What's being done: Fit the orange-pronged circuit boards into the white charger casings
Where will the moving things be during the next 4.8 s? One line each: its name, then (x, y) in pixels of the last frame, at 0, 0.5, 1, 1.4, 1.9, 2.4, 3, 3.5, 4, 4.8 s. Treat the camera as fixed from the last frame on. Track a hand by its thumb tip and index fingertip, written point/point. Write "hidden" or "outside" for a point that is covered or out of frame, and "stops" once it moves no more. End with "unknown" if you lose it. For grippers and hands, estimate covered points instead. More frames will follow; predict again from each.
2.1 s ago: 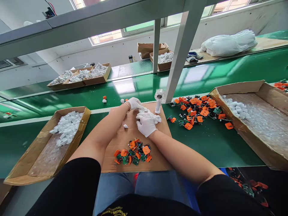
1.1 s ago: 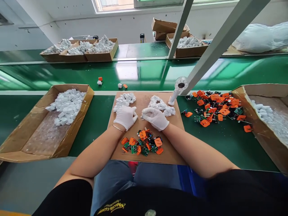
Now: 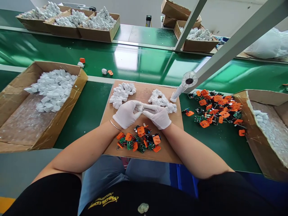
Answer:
orange-pronged circuit board: hidden hidden hidden (138, 125) (140, 113) (139, 109) (138, 108) (140, 109) (138, 109) (138, 112)
white plastic casing: (140, 108) (140, 108) (142, 110) (145, 109) (147, 113) (145, 110) stops
left hand: (141, 111)/(142, 109) (140, 110)/(141, 106) (138, 120)/(141, 115) (134, 130)/(140, 126) (138, 114)/(142, 110) (135, 110)/(141, 104) (138, 109)/(141, 102) (142, 111)/(144, 104) (140, 108)/(139, 102) (141, 114)/(144, 104)
right hand: (141, 113)/(140, 105) (142, 111)/(141, 106) (143, 110)/(145, 107) (146, 106)/(145, 105) (144, 108)/(147, 106) (145, 112)/(147, 107) (144, 109)/(146, 106) (141, 115)/(144, 110) (147, 109)/(148, 104) (146, 108)/(145, 104)

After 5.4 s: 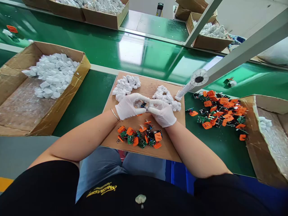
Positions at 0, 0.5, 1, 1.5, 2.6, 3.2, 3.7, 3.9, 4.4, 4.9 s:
orange-pronged circuit board: (144, 106) (143, 107) (144, 109) (144, 110) (146, 115) stops
white plastic casing: (149, 105) (148, 106) (149, 108) (148, 108) (148, 111) (149, 111) (150, 110) (148, 110) (149, 112) (149, 113)
left hand: (146, 110)/(149, 101) (144, 108)/(149, 99) (146, 110)/(148, 102) (147, 111)/(148, 105) (150, 115)/(151, 112) (149, 118)/(150, 110) (148, 118)/(149, 107) (147, 118)/(149, 107) (150, 117)/(151, 109) (149, 118)/(152, 107)
right hand: (146, 108)/(146, 105) (149, 107)/(149, 100) (148, 107)/(148, 107) (147, 109)/(148, 109) (145, 114)/(148, 108) (150, 115)/(146, 108) (150, 113)/(146, 107) (148, 113)/(147, 107) (151, 113)/(147, 107) (151, 112)/(147, 105)

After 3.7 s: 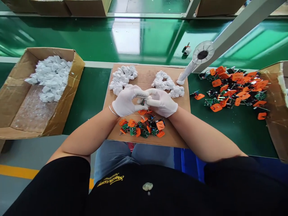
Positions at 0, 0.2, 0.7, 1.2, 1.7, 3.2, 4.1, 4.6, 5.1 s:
orange-pronged circuit board: (143, 105) (142, 105) (142, 105) (143, 105) (144, 103) (144, 104) (148, 107) (149, 108) (148, 104)
white plastic casing: (147, 100) (146, 100) (146, 102) (146, 103) (145, 100) (146, 104) (146, 109) (144, 109) (145, 104)
left hand: (147, 108)/(147, 97) (146, 109)/(146, 97) (148, 107)/(148, 99) (148, 108)/(149, 96) (148, 102)/(150, 97) (151, 108)/(149, 101) (152, 116)/(156, 99) (150, 113)/(156, 101) (147, 102)/(149, 101)
right hand: (146, 103)/(143, 98) (144, 104)/(144, 97) (147, 103)/(144, 97) (147, 101)/(144, 95) (149, 100)/(142, 96) (143, 103)/(147, 107) (152, 110)/(146, 104) (152, 112)/(146, 107) (148, 107)/(146, 97)

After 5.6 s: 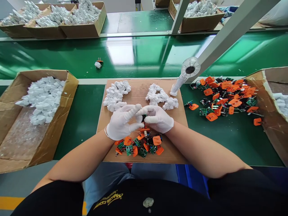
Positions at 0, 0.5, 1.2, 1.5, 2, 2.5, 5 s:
orange-pronged circuit board: (144, 121) (143, 121) (145, 124) (146, 126) (138, 122) (140, 123) hidden
white plastic casing: (140, 118) (138, 118) (141, 125) (142, 127) (139, 122) (138, 119) hidden
left hand: (145, 125)/(145, 105) (144, 122)/(143, 103) (145, 126)/(138, 128) (146, 129)/(139, 128) (145, 123)/(141, 115) (143, 119)/(144, 113) (125, 79)/(122, 82)
right hand: (144, 122)/(138, 115) (144, 120)/(137, 117) (136, 137)/(141, 131) (135, 136)/(142, 131) (141, 126)/(135, 122) (142, 121)/(137, 118) unknown

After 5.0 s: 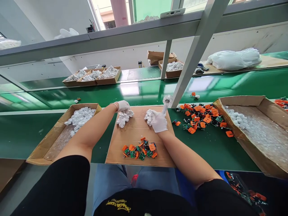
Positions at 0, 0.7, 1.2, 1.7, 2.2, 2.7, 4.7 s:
left hand: (132, 107)/(130, 109) (143, 127)/(139, 126) (140, 124)/(142, 127) (141, 125)/(143, 128) (139, 123)/(141, 125) (137, 122)/(138, 123) (139, 127)/(139, 125)

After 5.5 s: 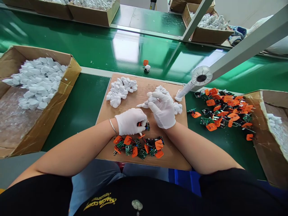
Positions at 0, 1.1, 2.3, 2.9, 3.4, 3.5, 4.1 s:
orange-pronged circuit board: (144, 125) (143, 105) (135, 106) (139, 108) (138, 110) (139, 111) (141, 115)
white plastic casing: (149, 101) (152, 103) (146, 103) (145, 103) (143, 106) (144, 107) (147, 112)
left hand: (143, 127)/(143, 127) (142, 105)/(143, 97) (142, 108)/(143, 99) (143, 109)/(142, 100) (144, 110)/(143, 103) (144, 110)/(145, 104) (148, 120)/(150, 111)
right hand: (149, 102)/(150, 94) (154, 104)/(154, 101) (144, 107)/(148, 98) (144, 107)/(146, 101) (143, 111)/(146, 108) (144, 108)/(148, 104) (144, 119)/(144, 110)

